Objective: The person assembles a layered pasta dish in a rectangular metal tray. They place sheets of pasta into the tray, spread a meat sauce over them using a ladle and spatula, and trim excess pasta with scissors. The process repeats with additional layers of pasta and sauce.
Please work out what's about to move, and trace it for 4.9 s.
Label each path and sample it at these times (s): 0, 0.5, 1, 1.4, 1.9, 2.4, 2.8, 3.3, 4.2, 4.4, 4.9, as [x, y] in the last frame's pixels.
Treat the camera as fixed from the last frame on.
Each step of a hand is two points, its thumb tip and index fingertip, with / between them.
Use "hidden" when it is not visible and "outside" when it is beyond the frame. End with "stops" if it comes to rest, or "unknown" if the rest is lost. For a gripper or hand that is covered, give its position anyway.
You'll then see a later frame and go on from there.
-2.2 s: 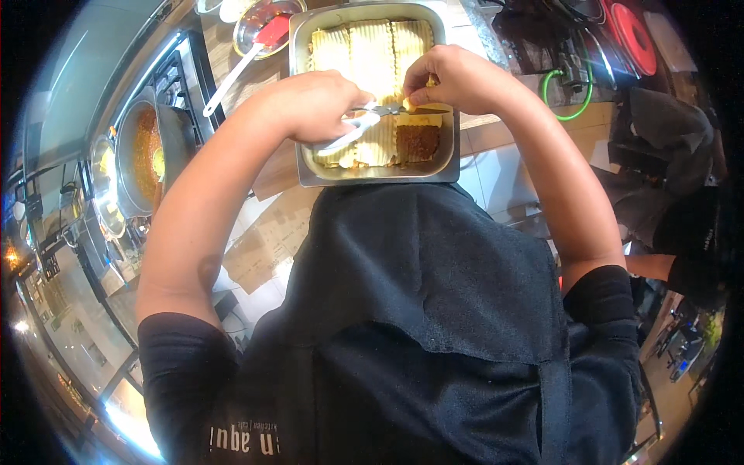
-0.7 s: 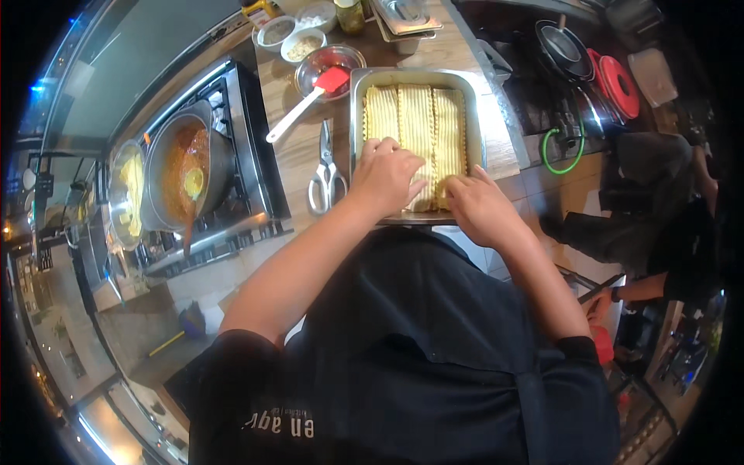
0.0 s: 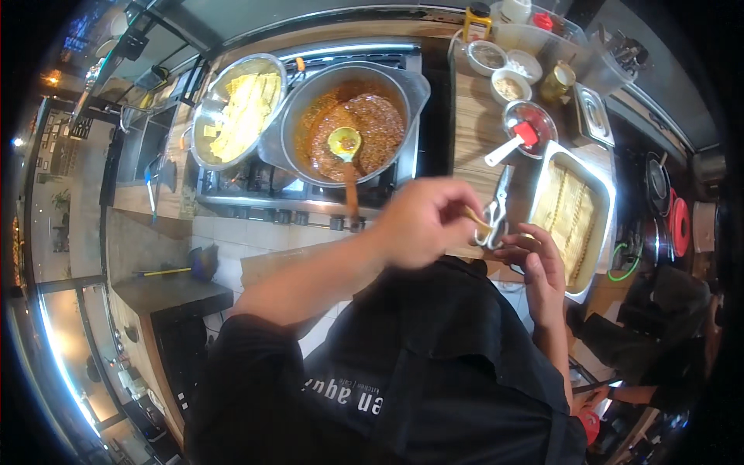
wooden-handled ladle: [350, 178] [350, 178] [301, 129] [347, 143] [310, 154] [299, 142] [345, 108] [517, 228] [578, 211] [563, 253] [560, 251]
small pasta offcut: [474, 217] [213, 132] stops
left hand: [467, 221]/[471, 213] [278, 158]/[279, 132] [295, 120]/[296, 121] [343, 156]/[349, 147] [272, 147]/[283, 145] [257, 141]/[267, 136] [287, 101]/[300, 97] [499, 225]/[501, 220] [566, 228]/[574, 224] [540, 276]/[559, 270] [534, 274]/[550, 266]
right hand: [525, 254]/[522, 226] [503, 273]/[513, 244] [509, 290]/[514, 270] [503, 295]/[507, 277] [505, 304]/[507, 292] [570, 311]/[569, 304] [589, 292]/[580, 282] [584, 300]/[575, 295] [580, 308]/[573, 305] [576, 309]/[569, 307] [560, 296]/[556, 295]

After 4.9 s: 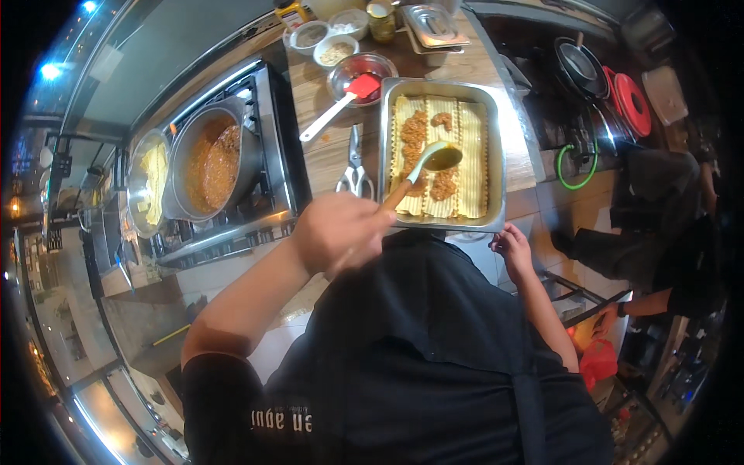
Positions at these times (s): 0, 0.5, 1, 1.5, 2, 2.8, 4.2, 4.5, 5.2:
wooden-handled ladle: [401, 189] [182, 193] [207, 204] [180, 203] [178, 188] [214, 135] [403, 163] [308, 143] [201, 189]
left hand: [373, 227]/[385, 211] [179, 202]/[179, 194] [186, 210]/[194, 205] [159, 218]/[164, 212] [150, 209]/[157, 202] [172, 159]/[180, 147] [385, 190]/[391, 179] [266, 161]/[279, 151] [221, 180]/[194, 166]
right hand: [500, 229]/[495, 230] [492, 280]/[492, 277] [484, 283]/[485, 282] [495, 284]/[493, 282] [486, 279]/[484, 278] [477, 287]/[475, 287] [492, 275]/[492, 274] [489, 267]/[488, 265] [482, 275]/[481, 275]

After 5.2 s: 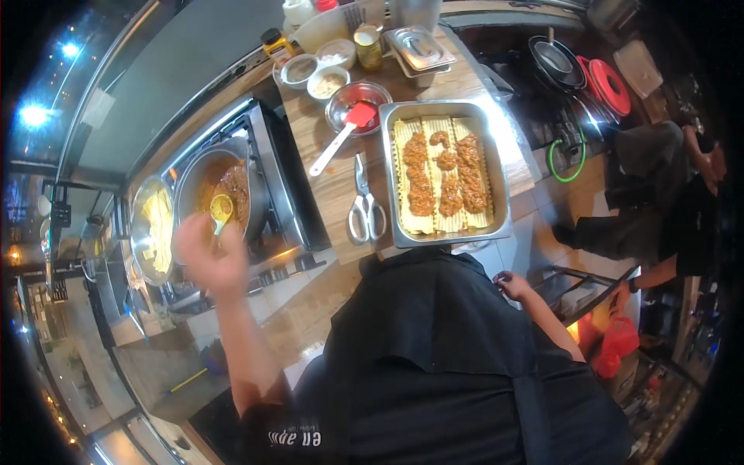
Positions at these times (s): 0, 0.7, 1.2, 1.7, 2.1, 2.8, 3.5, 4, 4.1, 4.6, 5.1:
wooden-handled ladle: [215, 235] [237, 232] stops
red spatula with white handle: [343, 135] [431, 175] [432, 153] [401, 160] [407, 161] [432, 211] [408, 208] [403, 204] [400, 187] [393, 219] [390, 170]
left hand: [234, 224]/[206, 213] [409, 186]/[412, 177] [420, 164]/[422, 158] [394, 184]/[396, 176] [396, 176]/[396, 170] [416, 228]/[419, 219] [387, 217]/[397, 210] [380, 213]/[388, 208] [381, 203]/[385, 197] [366, 225]/[374, 219] [374, 183]/[375, 177]
right hand: [496, 280]/[495, 279] [507, 281]/[507, 280] [517, 273]/[516, 271] [515, 279]/[514, 278] [514, 272]/[514, 273] [513, 278]/[512, 279] [515, 280]/[515, 278] [511, 284]/[510, 281] [510, 288]/[508, 286] [513, 282]/[512, 280] [515, 283]/[514, 281]

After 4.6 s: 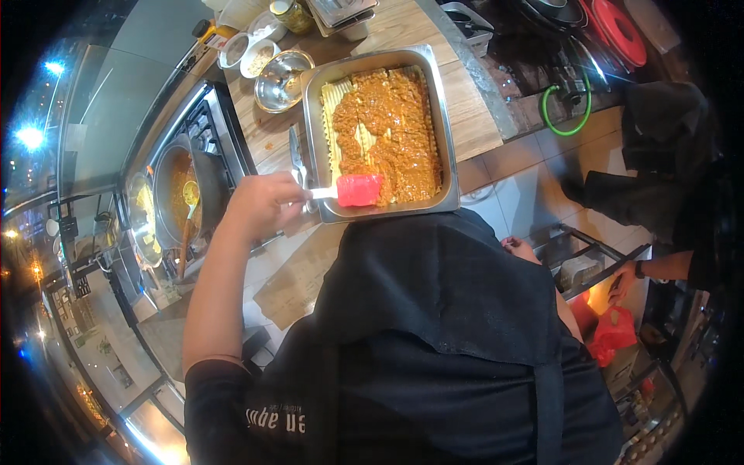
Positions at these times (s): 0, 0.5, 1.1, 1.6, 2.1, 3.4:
red spatula with white handle: [322, 193] [317, 141] [324, 195] [357, 190] [327, 153] [340, 127]
left hand: [295, 202]/[302, 196] [300, 158]/[302, 151] [308, 213]/[309, 206] [338, 203]/[337, 196] [316, 178]/[315, 170] [330, 97]/[337, 98]
right hand: [502, 246]/[501, 243] [505, 246]/[504, 244] [501, 249]/[500, 247] [509, 234]/[507, 232] [507, 231]/[506, 230] [503, 277]/[502, 271]

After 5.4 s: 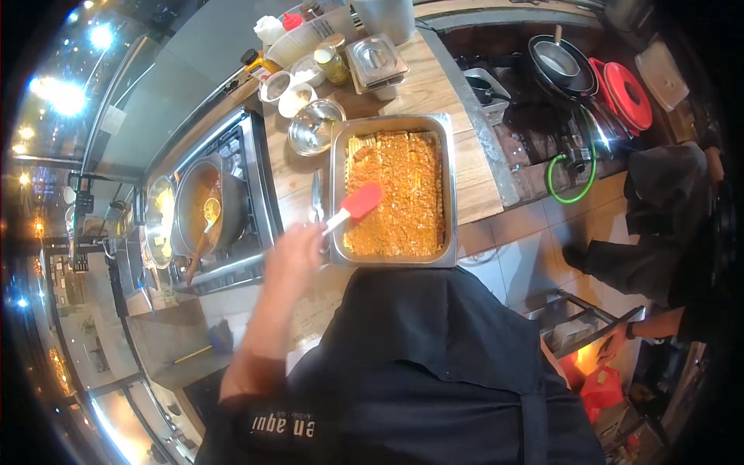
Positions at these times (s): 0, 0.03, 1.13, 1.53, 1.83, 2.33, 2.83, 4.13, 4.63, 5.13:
red spatula with white handle: [337, 219] [341, 228] [371, 189] [371, 213] [363, 246] [370, 224] [375, 159] [217, 246] stops
left hand: [314, 227]/[318, 214] [320, 240]/[323, 228] [360, 218]/[366, 200] [358, 241]/[362, 227] [340, 267]/[350, 255] [340, 227]/[352, 221] [354, 171]/[362, 163] [222, 249]/[215, 240] [178, 237]/[174, 234] [179, 232]/[176, 230]
right hand: [496, 319]/[496, 313] [499, 320]/[499, 315] [514, 305]/[512, 300] [502, 301]/[500, 295] [502, 298]/[500, 292] [507, 299]/[506, 291] [508, 302]/[506, 294] unknown

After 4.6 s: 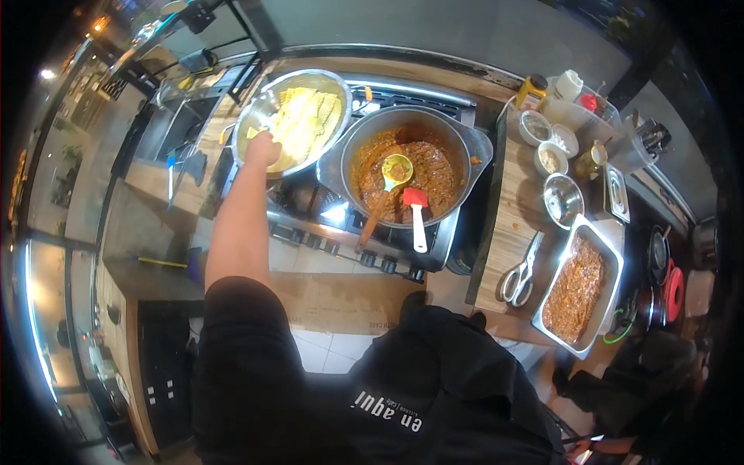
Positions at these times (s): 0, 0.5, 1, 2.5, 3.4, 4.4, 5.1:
long ridged lasagna sheet: [285, 137] [277, 143] [272, 107] [638, 298] [637, 321] [617, 306] [557, 273]
bunch of lasagna sheets: [291, 130] [282, 137] [277, 106] [635, 302] [632, 285] [616, 303] [585, 279]
left hand: [278, 145]/[270, 137] [278, 140]/[273, 134] [263, 90]/[265, 97] [638, 305]/[665, 297] [651, 327]/[659, 329] [629, 343]/[632, 341] [547, 315]/[552, 317]
right hand: [522, 369]/[520, 363] [509, 395]/[508, 388] [503, 400]/[502, 394] [634, 304]/[630, 283] [664, 279]/[654, 265] [630, 266]/[610, 257] [567, 247]/[573, 235]

